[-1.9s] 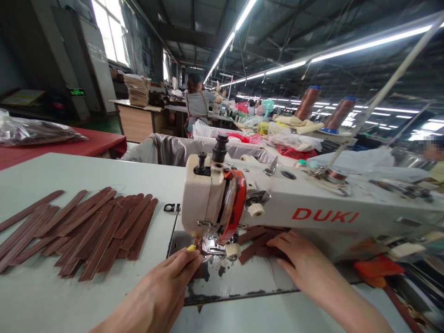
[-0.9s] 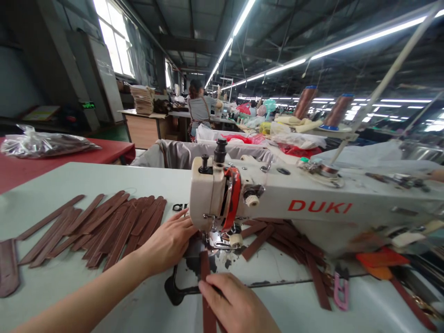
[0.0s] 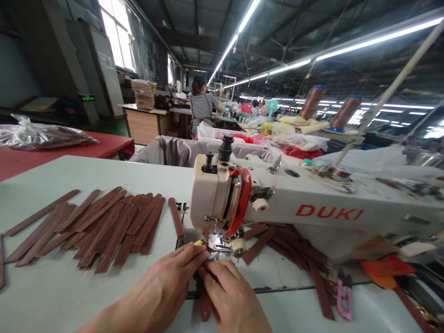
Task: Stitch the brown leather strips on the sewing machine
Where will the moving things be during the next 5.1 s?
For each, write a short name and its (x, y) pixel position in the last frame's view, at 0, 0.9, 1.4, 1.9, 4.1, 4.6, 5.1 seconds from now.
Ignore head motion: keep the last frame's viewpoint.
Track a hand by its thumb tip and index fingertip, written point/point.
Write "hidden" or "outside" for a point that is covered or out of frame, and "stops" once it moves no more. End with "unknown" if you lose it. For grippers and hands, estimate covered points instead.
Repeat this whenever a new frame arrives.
brown leather strip: (204, 282) (207, 239) (200, 265) (191, 295) hidden (175, 215) (175, 215)
brown leather strip: (260, 245) (260, 245) (260, 245) (260, 245) hidden (204, 286) (204, 268)
left hand: (187, 275)/(214, 257) (183, 278)/(212, 258) (199, 226)/(201, 216) (191, 272)/(196, 239) (182, 233)/(197, 238) (186, 284)/(213, 263) (186, 278)/(213, 262)

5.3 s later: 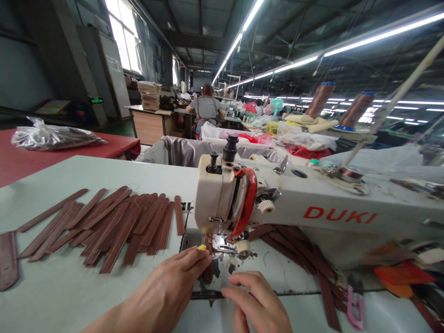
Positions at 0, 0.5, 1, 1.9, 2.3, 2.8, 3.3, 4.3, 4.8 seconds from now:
brown leather strip: (207, 254) (210, 245) (182, 264) (208, 277) (209, 262) (206, 240) (198, 232) (183, 215) (183, 215)
brown leather strip: hidden hidden (260, 233) (260, 233) (255, 231) (258, 234) (253, 270) (207, 275) (208, 250)
left hand: (190, 278)/(217, 266) (190, 260)/(212, 254) (197, 253)/(197, 243) (198, 276)/(220, 260) (196, 275)/(218, 256) (197, 276)/(217, 258) (185, 239)/(201, 237) (188, 282)/(217, 260) (187, 282)/(218, 265)
right hand: (250, 309)/(225, 297) (246, 308)/(224, 300) (225, 312)/(205, 307) (216, 297)/(205, 299) (263, 248)/(242, 244) (266, 237)/(251, 238) (268, 292)/(247, 272) (216, 297)/(205, 275) unknown

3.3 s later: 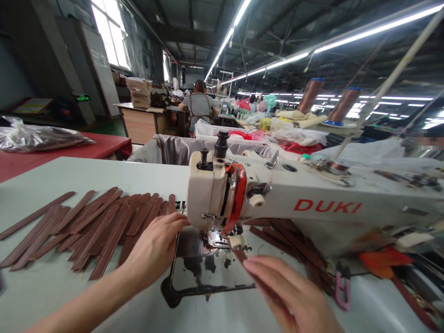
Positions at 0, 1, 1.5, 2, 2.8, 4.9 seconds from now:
brown leather strip: (190, 229) (175, 214) stops
brown leather strip: (246, 264) (203, 272) (203, 248) (204, 239) (200, 274) hidden
brown leather strip: hidden (270, 241) (270, 241) (270, 241) (270, 241) (205, 290)
left hand: (180, 237)/(196, 235) (184, 279)/(212, 257) (183, 280)/(214, 262) (183, 262)/(206, 251) (194, 260)/(199, 241) (185, 231)/(196, 235)
right hand: (262, 285)/(241, 266) (213, 293)/(201, 272) unknown

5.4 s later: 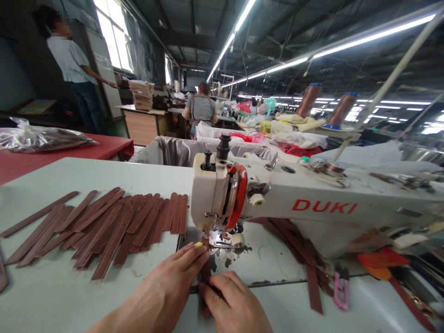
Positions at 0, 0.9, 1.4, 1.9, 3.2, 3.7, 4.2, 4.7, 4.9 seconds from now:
brown leather strip: (205, 277) (206, 244) (204, 239) (195, 283) (204, 264) (208, 245) (206, 238) (196, 226) (193, 222)
brown leather strip: (313, 284) (313, 284) (313, 284) (313, 284) (313, 284) (316, 281) (320, 291) (237, 306) (207, 287)
left hand: (186, 281)/(213, 261) (185, 280)/(214, 257) (196, 226)/(200, 235) (192, 260)/(197, 242) (187, 280)/(214, 261) (188, 278)/(207, 256) (188, 280)/(214, 256) (191, 229)/(197, 237) (177, 238)/(196, 233)

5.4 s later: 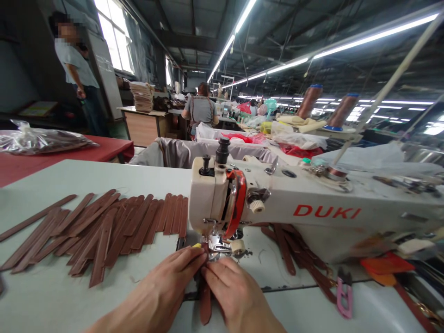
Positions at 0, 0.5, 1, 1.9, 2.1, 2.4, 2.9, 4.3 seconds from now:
brown leather strip: (205, 287) (204, 275) (205, 248) (190, 255) (197, 290) (201, 279) (203, 273) hidden
brown leather strip: (284, 250) (284, 250) (284, 250) (284, 250) (284, 250) (284, 250) (284, 250) (211, 297)
left hand: (186, 279)/(211, 258) (190, 274)/(214, 256) (188, 275)/(213, 262) (183, 259)/(185, 259) (193, 266)/(197, 251) (185, 277)/(205, 263) (185, 279)/(213, 262) (188, 231)/(196, 239)
right hand: (210, 281)/(198, 271) (208, 282)/(201, 282) (237, 279)/(217, 268) (219, 298)/(197, 294) (195, 323)/(185, 316) (205, 300)/(200, 305) (209, 295)/(199, 300) (228, 310)/(208, 300)

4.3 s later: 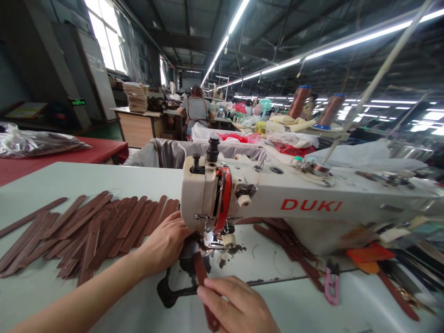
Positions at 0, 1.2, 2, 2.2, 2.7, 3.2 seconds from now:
brown leather strip: (205, 290) (198, 255) (190, 244) (188, 242) (195, 268) (198, 269)
left hand: (183, 229)/(191, 237) (181, 277)/(208, 258) (192, 222)/(190, 228) (175, 247)/(177, 242) (187, 264)/(193, 253) (187, 274)/(208, 259)
right hand: (221, 301)/(202, 293) (258, 291)/(231, 273) (259, 292)/(235, 271) (256, 287)/(233, 280) (195, 304)/(192, 308) (202, 294)/(196, 303)

